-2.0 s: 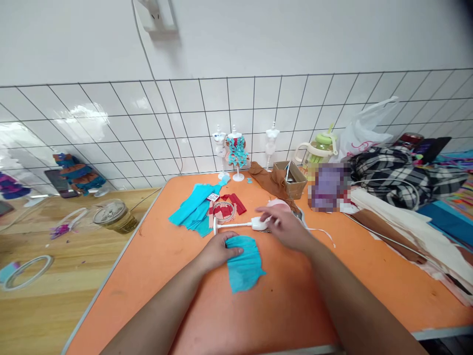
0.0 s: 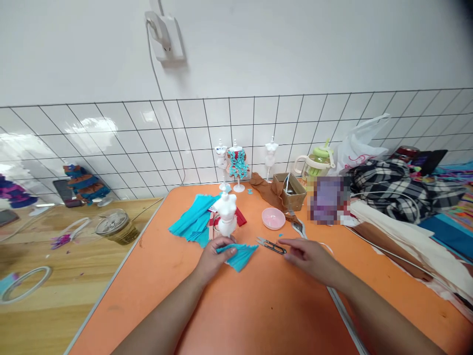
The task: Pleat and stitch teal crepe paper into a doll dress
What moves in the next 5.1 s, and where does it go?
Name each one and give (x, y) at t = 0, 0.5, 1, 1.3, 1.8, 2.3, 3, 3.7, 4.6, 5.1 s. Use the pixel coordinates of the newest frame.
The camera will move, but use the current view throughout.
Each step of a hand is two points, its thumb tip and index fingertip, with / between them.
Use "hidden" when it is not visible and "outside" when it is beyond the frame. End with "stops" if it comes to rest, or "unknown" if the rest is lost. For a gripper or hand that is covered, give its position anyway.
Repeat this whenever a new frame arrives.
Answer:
bare white mini mannequin: (227, 222) (233, 226) (260, 182) stops
pleated teal crepe paper piece: (239, 256) (244, 282) (234, 256) (234, 257) (236, 260) (243, 272) (247, 272) (245, 265) (238, 258) (239, 257)
left hand: (235, 249)/(233, 249) (243, 259)/(242, 255) (230, 242)/(230, 232) (231, 244)/(231, 233) (235, 247)/(234, 237) (246, 256)/(242, 255) (247, 252)/(242, 257) (243, 249)/(238, 248) (241, 248)/(236, 234) (239, 247)/(233, 232)
right hand: (287, 251)/(281, 241) (233, 238)/(233, 239) (255, 191)/(256, 195) (255, 193)/(256, 195) (245, 247)/(241, 243) (248, 255)/(246, 254) (248, 255)/(247, 254) (248, 251)/(247, 249) (249, 249)/(251, 249) (249, 243)/(251, 247)

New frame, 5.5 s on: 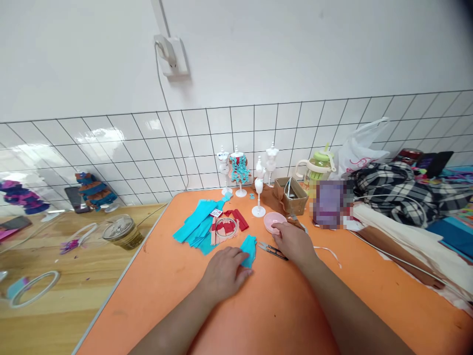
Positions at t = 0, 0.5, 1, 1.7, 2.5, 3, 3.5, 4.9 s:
pleated teal crepe paper piece: (248, 250) (255, 226) (252, 231) (252, 231) (252, 231) (252, 231) (252, 231) (252, 240)
flat teal crepe paper strip: (205, 245) (205, 245) (205, 245) (205, 245) (202, 249) (227, 269) (255, 279) (220, 299)
small pink dish: (275, 222) (270, 215) (265, 222) stops
left hand: (248, 269)/(248, 260) (260, 246)/(259, 237) (201, 230)/(201, 223) (198, 229)/(193, 222) (198, 248)/(190, 255) (219, 273)/(215, 259) (225, 268)/(229, 265) (224, 299)/(228, 288)
right hand: (275, 236)/(271, 230) (274, 224)/(274, 226) (274, 236)/(270, 231) (280, 254)/(276, 255) (280, 253)/(276, 252) (242, 272)/(241, 246) (261, 272)/(267, 272) (256, 250)/(251, 246)

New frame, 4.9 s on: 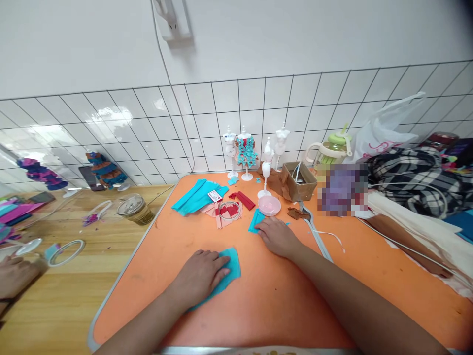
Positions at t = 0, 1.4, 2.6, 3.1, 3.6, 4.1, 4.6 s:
pleated teal crepe paper piece: (256, 222) (258, 250) (238, 238) (238, 243) (237, 236) (233, 240) (233, 241)
flat teal crepe paper strip: (225, 272) (237, 263) (255, 260) (261, 262) (259, 257) (258, 257) (256, 253)
left hand: (228, 272)/(232, 263) (238, 252)/(239, 235) (231, 241)/(230, 231) (242, 258)/(239, 227) (227, 238)/(227, 219) (218, 229)/(219, 233) (228, 245)/(224, 237)
right hand: (260, 232)/(255, 228) (255, 234)/(254, 227) (247, 229)/(246, 227) (248, 234)/(247, 231) (248, 225)/(244, 221) (242, 227)/(240, 225) (241, 228)/(237, 225)

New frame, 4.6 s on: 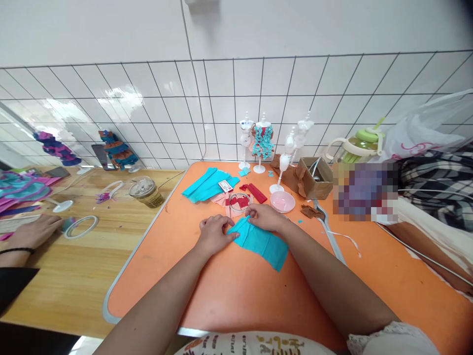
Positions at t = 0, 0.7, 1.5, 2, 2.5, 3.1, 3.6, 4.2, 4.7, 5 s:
pleated teal crepe paper piece: (242, 232) (248, 226) (241, 218) (253, 201) (268, 213) stops
flat teal crepe paper strip: (265, 247) (267, 246) (250, 234) (262, 262) (262, 262) (260, 264) (268, 251) (263, 269) stops
thin white tape strip: (345, 235) (345, 235) (345, 235) (345, 235) (345, 235) (345, 235) (345, 235) (328, 223) (279, 242) (257, 244)
left hand: (238, 235)/(233, 227) (241, 227)/(237, 207) (247, 211)/(246, 210) (256, 207)/(255, 203) (271, 222)/(267, 218) (246, 259)/(255, 254) (245, 253)/(250, 247) (270, 297)/(280, 261) (245, 297)/(259, 266) (247, 298)/(260, 269)
right hand: (251, 220)/(247, 216) (262, 220)/(262, 218) (266, 236)/(258, 228) (285, 213)/(280, 205) (285, 211)/(280, 206) (276, 275)/(267, 252) (345, 230)/(340, 223) (319, 221)/(319, 224) (278, 242)/(279, 245) (265, 244)/(263, 245)

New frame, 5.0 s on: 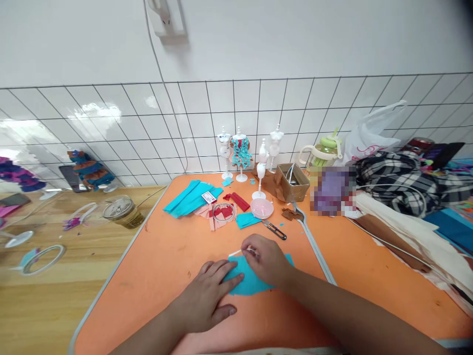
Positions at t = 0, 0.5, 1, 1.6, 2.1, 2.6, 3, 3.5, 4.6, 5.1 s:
flat teal crepe paper strip: (251, 277) (251, 277) (251, 277) (251, 277) (250, 282) (251, 284) (251, 289) (251, 295) (254, 296) (257, 297)
thin white tape strip: (240, 252) (234, 259) (232, 257) (234, 259) (235, 262) (238, 261) (238, 264) (238, 265) (244, 268) (246, 269)
left hand: (233, 311)/(244, 278) (231, 315)/(237, 277) (231, 316)/(237, 278) (231, 299)/(235, 263) (229, 293)/(233, 265) (223, 291)/(229, 264) (224, 292)/(229, 265) (227, 289)/(230, 262) (248, 313)/(251, 272) (250, 317)/(253, 272)
right hand: (248, 252)/(246, 252) (242, 266)/(242, 268) (240, 258)/(240, 260) (242, 262)/(242, 264) (251, 265)/(245, 263) (257, 266)/(253, 265) (258, 272)/(256, 272) (259, 279)/(258, 279) (266, 283)/(264, 284) (278, 284)/(262, 276)

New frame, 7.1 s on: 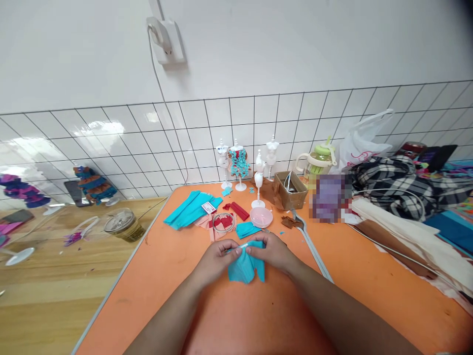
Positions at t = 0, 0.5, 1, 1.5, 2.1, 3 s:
flat teal crepe paper strip: (246, 264) (242, 274) (235, 272) stops
thin white tape strip: (243, 246) (235, 255) (229, 255) stops
thin white tape roll: (223, 223) (223, 223) (225, 222) (211, 223) (169, 215) hidden
pink and red paper scraps: (220, 226) (220, 226) (220, 226) (220, 226) (210, 235) (212, 221)
left hand: (243, 250)/(240, 258) (234, 264)/(233, 263) (222, 233)/(224, 232) (213, 228)/(214, 224) (194, 224)/(181, 207) (214, 216)/(211, 208)
right hand: (246, 250)/(247, 248) (257, 257)/(259, 256) (267, 236)/(267, 241) (245, 255)/(237, 246) (218, 230)/(226, 223) (220, 229)/(219, 219)

